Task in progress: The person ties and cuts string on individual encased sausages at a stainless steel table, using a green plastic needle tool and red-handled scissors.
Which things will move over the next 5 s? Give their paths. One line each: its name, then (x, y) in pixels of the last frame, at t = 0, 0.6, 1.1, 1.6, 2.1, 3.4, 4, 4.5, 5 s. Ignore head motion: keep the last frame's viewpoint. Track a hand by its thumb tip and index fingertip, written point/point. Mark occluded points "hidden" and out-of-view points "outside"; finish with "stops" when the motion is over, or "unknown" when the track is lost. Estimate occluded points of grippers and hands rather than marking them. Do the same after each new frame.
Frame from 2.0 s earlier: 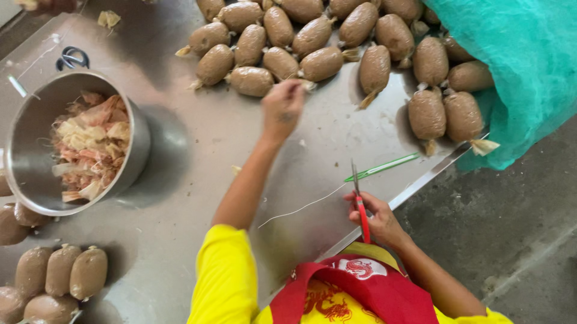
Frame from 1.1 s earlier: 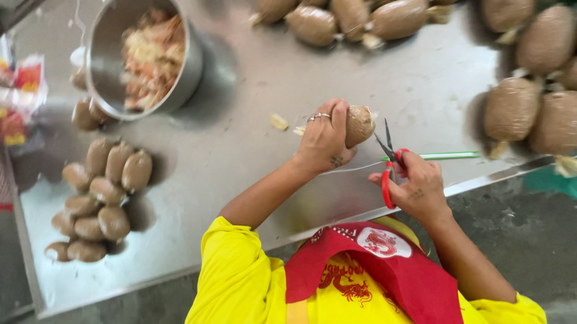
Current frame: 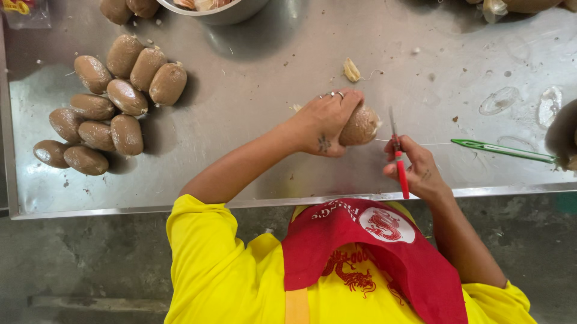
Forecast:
red-handled scissors: (398, 151) (388, 153) (386, 159) (383, 149) (405, 105) (409, 102) stops
green plastic needle tool: (503, 150) (503, 150) (503, 150) (503, 150) (503, 150) (503, 150) (503, 150) (460, 162) (427, 54)
brown encased sausage: (357, 126) (352, 153) (351, 146) (295, 136) (310, 129) (321, 137) (328, 136) (309, 109) (388, 150)
white string: (433, 144) (433, 144) (433, 144) (433, 144) (433, 144) hidden (338, 144) (355, 143) (382, 82)
left hand: (342, 144)/(357, 102) (337, 178)/(364, 140) (346, 170)/(361, 129) (294, 137)/(267, 119) (302, 128)/(324, 118) (315, 157)/(325, 175) (315, 159)/(317, 171) (299, 130)/(299, 146) (350, 146)/(346, 165)
right hand: (379, 170)/(387, 152) (365, 191)/(383, 155) (371, 173)/(385, 168) (377, 166)/(387, 161) (413, 141)/(425, 123) (325, 167)/(321, 164) (401, 149)/(400, 135) (470, 176)/(468, 170) (438, 40)/(426, 48)

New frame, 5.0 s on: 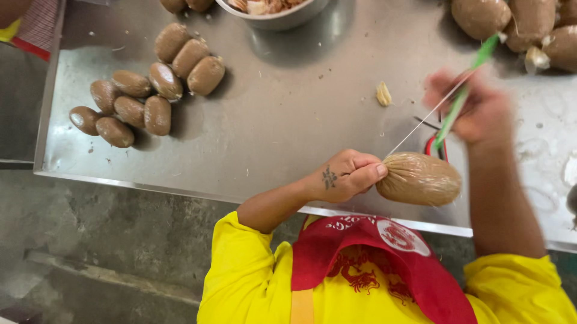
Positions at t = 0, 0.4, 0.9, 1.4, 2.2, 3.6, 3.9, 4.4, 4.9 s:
green plastic needle tool: (463, 94) (498, 146) (506, 108) (405, 165) (447, 91) (500, 156) (423, 127) (392, 148) (401, 142)
brown encased sausage: (418, 179) (367, 116) (415, 187) (404, 115) (402, 171) (337, 107) (363, 161) (364, 157) (371, 169)
white string: (427, 115) (398, 147) (418, 151) (411, 143) (401, 134) (391, 137) (386, 159) (383, 161) (355, 135)
left hand: (378, 168)/(370, 186) (346, 135)/(348, 152) (369, 184)/(364, 195) (364, 155)/(353, 170) (366, 167)/(358, 182) (336, 134)/(329, 138) (353, 161)/(343, 156) (356, 165)/(348, 162) (358, 171)/(347, 167)
right hand: (473, 82)/(460, 88) (502, 141)/(496, 155) (541, 63)/(530, 86) (418, 126)/(423, 131) (450, 80)/(449, 88) (525, 140)/(520, 141) (402, 144)/(400, 130) (392, 155)/(405, 150) (392, 154)/(398, 142)

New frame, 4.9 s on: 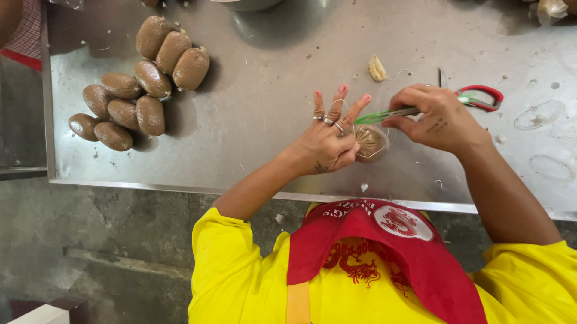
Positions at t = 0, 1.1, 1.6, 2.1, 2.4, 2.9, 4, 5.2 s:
green plastic needle tool: (401, 112) (466, 141) (477, 148) (450, 197) (437, 221) (416, 89) (452, 93) (451, 200)
brown encased sausage: (369, 143) (378, 134) (376, 138) (377, 126) (361, 103) (360, 128) (371, 125) (373, 106)
white string: (347, 110) (420, 136) (403, 149) (430, 141) (382, 181) (326, 104) (386, 122) (374, 167)
left hand: (355, 146)/(343, 143) (364, 146)/(357, 147) (358, 148)/(354, 148) (350, 130)/(348, 134) (354, 121)/(357, 132) (346, 140)/(341, 134) (354, 133)/(347, 131) (342, 120)/(346, 128)
right hand: (390, 126)/(397, 112) (428, 128)/(425, 130) (463, 142)/(458, 139) (558, 190)/(547, 185) (428, 225)/(425, 226) (386, 111)/(357, 90) (485, 59)/(476, 69) (420, 208)/(415, 201)

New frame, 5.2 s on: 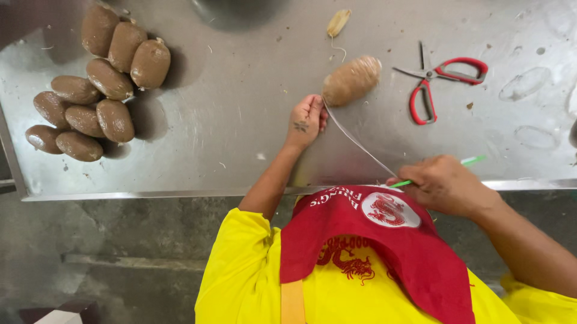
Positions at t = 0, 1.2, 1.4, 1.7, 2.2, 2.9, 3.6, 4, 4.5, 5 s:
red-handled scissors: (429, 76) (370, 122) (345, 120) (328, 110) (323, 111) (338, 127) (374, 124) (349, 114) (336, 110) (338, 110)
green plastic needle tool: (437, 173) (427, 163) stops
brown encased sausage: (352, 80) (327, 66) (339, 65) (339, 62) (340, 63) (340, 64) (339, 64) (337, 60) (342, 64) (342, 63)
white string: (358, 144) (342, 152) (348, 150) (356, 142) (364, 146) (339, 127) (333, 150) stops
pale yellow casing end piece: hidden (322, 103) (333, 100) (335, 102) (337, 103) (314, 103) (374, 146) stops
left hand: (320, 98)/(326, 106) (313, 110)/(298, 102) (324, 104)/(318, 98) (320, 105)/(319, 105) (320, 112)/(323, 105) (304, 108)/(303, 101) (323, 98)/(322, 96) (319, 100)/(322, 100) (322, 100)/(328, 103) (323, 98)/(330, 102)
right hand: (406, 185)/(401, 177) (382, 129)/(392, 129) (358, 123)/(368, 128) (339, 109)/(349, 116) (333, 111)/(347, 122) (342, 135)/(358, 140) (371, 140)/(390, 136) (344, 128)/(367, 127) (331, 133)/(362, 121) (331, 128)/(356, 120)

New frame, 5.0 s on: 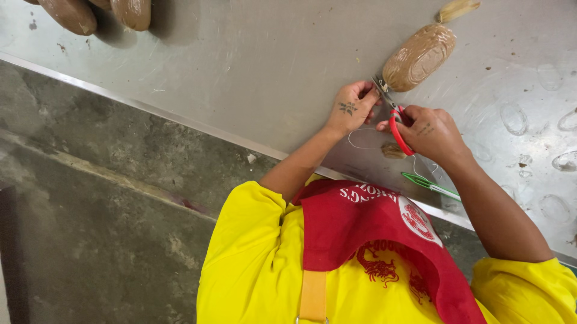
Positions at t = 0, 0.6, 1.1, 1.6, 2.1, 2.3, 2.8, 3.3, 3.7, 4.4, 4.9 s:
red-handled scissors: (395, 110) (433, 150) (394, 127) (404, 148) (499, 162) (517, 174) (571, 190) (563, 131) (563, 131) (563, 131) (546, 130)
brown encased sausage: (418, 58) (413, 59) (414, 56) (421, 62) (395, 53) outside outside hidden hidden hidden hidden
brown encased sausage: hidden hidden hidden hidden hidden hidden outside outside outside (444, 99) (463, 121)
left hand: (379, 87)/(381, 94) (370, 86)/(371, 71) (373, 89)/(371, 85) (371, 72)/(362, 71) (404, 81)/(379, 25) outside outside unknown
right hand: (381, 126)/(406, 128) (417, 155)/(418, 165) (395, 117)/(383, 147) (387, 149)/(393, 155) (488, 165)/(518, 163) (506, 186)/(529, 185) (528, 195)/(550, 193) outside outside (437, 130)/(442, 104) (519, 144)/(539, 134)

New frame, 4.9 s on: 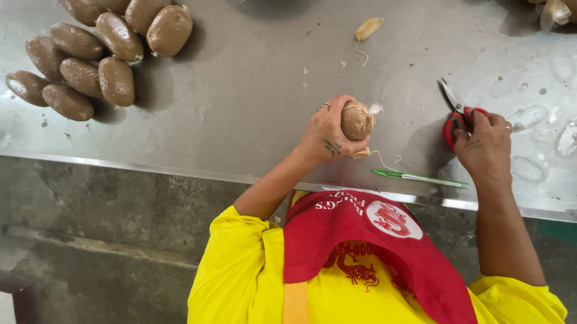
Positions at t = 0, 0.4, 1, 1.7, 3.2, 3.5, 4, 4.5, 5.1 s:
red-handled scissors: (461, 112) (400, 135) (397, 132) (409, 147) (452, 128) (423, 128) (431, 110) stops
green plastic needle tool: (420, 178) (420, 178) (420, 178) (420, 178) (420, 178) (420, 178) (420, 178) (420, 178) (392, 181)
brown encased sausage: (356, 121) (364, 108) (372, 118) (371, 119) (353, 104) (313, 88) (331, 78) (334, 73) (326, 96)
white string: (382, 160) (382, 160) (382, 160) (382, 160) (382, 160) (382, 160) (382, 160) (351, 165) (327, 148)
pale yellow casing end piece: (362, 153) (362, 153) (362, 153) (362, 153) (362, 153) (362, 153) (362, 153) (338, 151) (331, 151)
left hand: (366, 137)/(354, 101) (383, 127)/(354, 93) (380, 140)/(370, 102) (373, 142)/(371, 102) (365, 128)/(368, 92) (321, 98)/(302, 78) (320, 79)/(328, 62) (330, 116)/(324, 114) (330, 127)/(318, 117)
right hand: (459, 131)/(472, 118) (388, 150)/(412, 137) (398, 140)/(398, 139) (402, 158)/(410, 158) (474, 134)/(427, 139) (419, 146)/(431, 140) (374, 175)/(377, 159) (362, 181)/(364, 178) (345, 142)/(346, 141)

